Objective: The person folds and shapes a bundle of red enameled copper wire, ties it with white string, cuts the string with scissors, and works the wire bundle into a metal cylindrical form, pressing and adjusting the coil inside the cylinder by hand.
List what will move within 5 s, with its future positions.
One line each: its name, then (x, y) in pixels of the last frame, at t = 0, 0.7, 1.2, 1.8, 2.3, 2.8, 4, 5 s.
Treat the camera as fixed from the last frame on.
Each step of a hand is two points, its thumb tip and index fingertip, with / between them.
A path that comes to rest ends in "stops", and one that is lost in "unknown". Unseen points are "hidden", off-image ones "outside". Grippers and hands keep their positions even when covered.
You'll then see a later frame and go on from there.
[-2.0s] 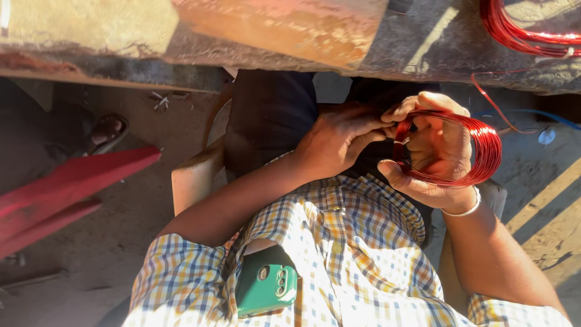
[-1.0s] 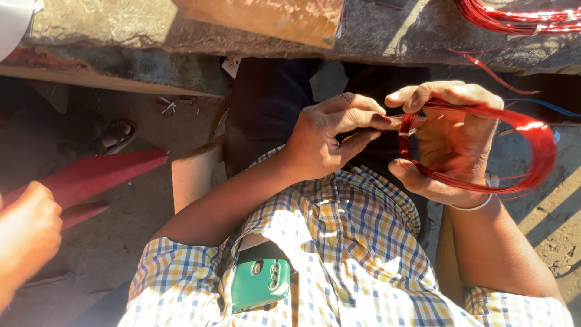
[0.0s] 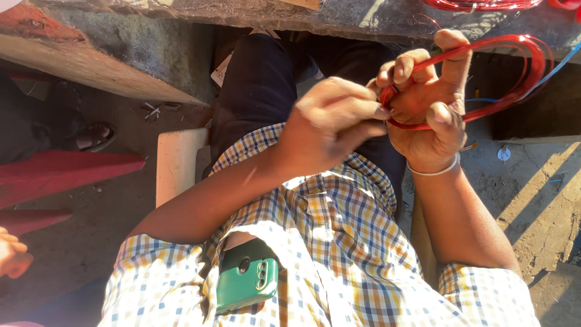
red copper wire coil: (468, 84) (449, 86) (438, 86) (434, 88) (429, 88) (431, 90) (455, 89) (378, 93)
left hand: (380, 135)/(379, 107) (379, 126)/(395, 106) (370, 123)/(370, 115) (367, 126)/(371, 119) (372, 132)/(372, 121) (372, 137)/(392, 125) (370, 117)/(363, 86) (410, 125)/(415, 106)
right hand: (437, 112)/(445, 40) (405, 124)/(416, 45) (402, 125)/(407, 50) (402, 132)/(399, 46) (392, 138)/(395, 50) (390, 116)/(399, 68) (408, 103)/(431, 66) (340, 115)/(354, 98)

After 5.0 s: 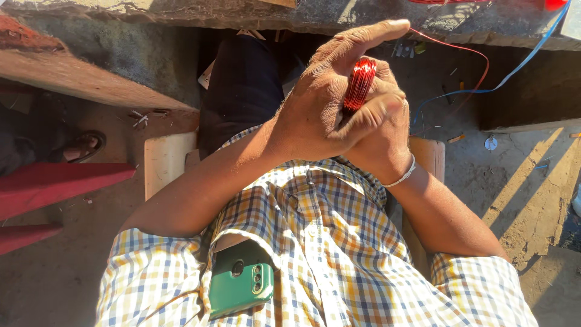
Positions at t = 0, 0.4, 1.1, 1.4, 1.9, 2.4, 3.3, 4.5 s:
red copper wire coil: (360, 84) (333, 79) (343, 96) (349, 115) (351, 132) (354, 77) (327, 86) (276, 103)
left hand: (391, 112)/(396, 94) (316, 58)/(366, 17) (348, 87)/(388, 64) (367, 121)/(409, 110) (311, 143)/(328, 126) (353, 108)/(383, 38) (368, 91)/(379, 40) (271, 113)/(291, 47)
right hand: (326, 108)/(339, 91) (319, 114)/(343, 61) (327, 130)/(333, 76) (374, 132)/(376, 97) (364, 114)/(362, 96) (423, 155)/(394, 78) (326, 115)/(382, 40) (293, 132)/(306, 97)

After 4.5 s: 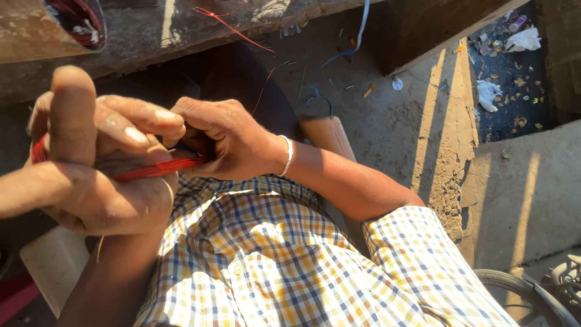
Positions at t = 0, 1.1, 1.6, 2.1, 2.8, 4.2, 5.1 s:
red copper wire coil: (123, 165) (197, 163) (178, 127) (131, 126) (186, 102) (167, 115) (190, 108)
left hand: (90, 196)/(80, 110) (205, 213)/(238, 132) (197, 151)/(215, 72) (122, 123)/(121, 64) (177, 139)/(176, 79) (179, 138)/(192, 121) (218, 131)/(219, 119)
right hand: (183, 174)/(171, 137) (233, 124)/(227, 112) (273, 167)/(227, 81) (195, 180)/(204, 114) (206, 154)/(183, 113) (212, 136)/(197, 79) (230, 124)/(211, 99)

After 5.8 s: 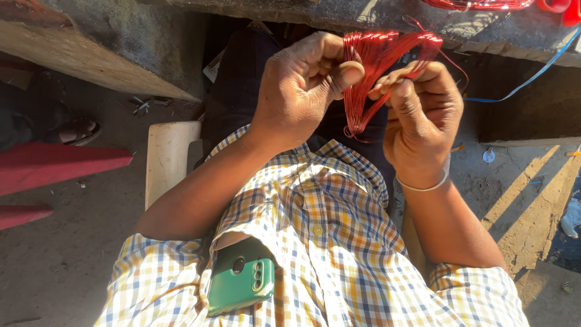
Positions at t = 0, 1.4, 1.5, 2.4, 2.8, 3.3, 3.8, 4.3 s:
red copper wire coil: (381, 73) (335, 81) (336, 91) (374, 38) (350, 24) (334, 21) (339, 25) outside
left hand: (363, 74)/(362, 63) (353, 114)/(354, 103) (343, 128)/(348, 111) (360, 64)/(362, 46) (348, 45)/(347, 35) (337, 20)/(336, 13) (339, 56)/(341, 33) (303, 5)/outside
right hand: (391, 90)/(395, 87) (335, 121)/(328, 116) (333, 126)/(326, 106) (359, 66)/(360, 49) (351, 57)/(350, 37) (350, 62)/(344, 48) (337, 48)/(340, 36) outside

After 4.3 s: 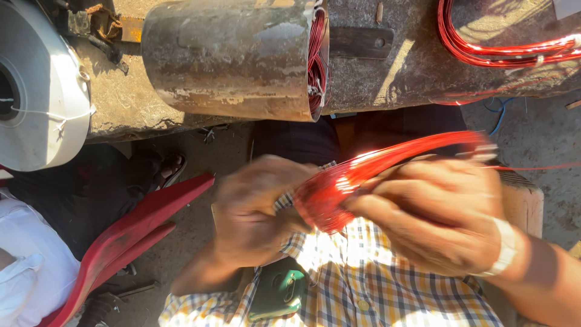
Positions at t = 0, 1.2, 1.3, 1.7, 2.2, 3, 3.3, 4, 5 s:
red copper wire coil: (381, 174) (369, 21) (369, 23) (362, 34) (359, 26) (341, 35) (335, 41) (336, 21) (341, 19)
left hand: (317, 214)/(308, 194) (171, 51)/(181, 30) (178, 48)/(189, 29) (176, 43)/(191, 25) (173, 39)/(186, 20) (171, 39)/(184, 19) (181, 37)/(192, 17) (197, 37)/(205, 16) (201, 28)/(208, 6)
right hand: (355, 208)/(339, 194) (316, 53)/(301, 23) (313, 56)/(296, 20) (306, 63)/(290, 37) (309, 55)/(297, 9) (334, 57)/(318, 44) (326, 53)/(321, 46) (332, 41)/(322, 37) (315, 39)/(307, 17)

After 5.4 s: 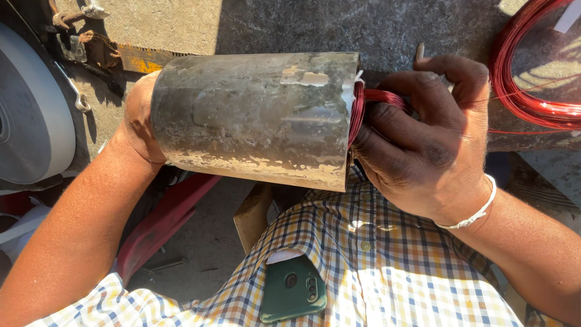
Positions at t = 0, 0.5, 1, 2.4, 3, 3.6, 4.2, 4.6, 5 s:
red copper wire coil: (383, 98) (390, 108) (380, 116) (375, 108) (375, 112) (375, 117) hidden hidden hidden
left hand: (231, 107)/(236, 83) (228, 109)/(231, 86) (237, 115)/(239, 92) (222, 120)/(211, 101) (240, 131)/(225, 109) (236, 147)/(217, 124) (243, 120)/(224, 85) (245, 120)/(227, 81) (227, 133)/(211, 89)
right hand: (362, 140)/(354, 129) (369, 153)/(360, 144) (397, 142)/(403, 113) (378, 157)/(363, 132) (368, 169)/(349, 139) (382, 161)/(357, 143) (395, 129)/(373, 117) (409, 129)/(378, 107) (405, 133)/(377, 103)

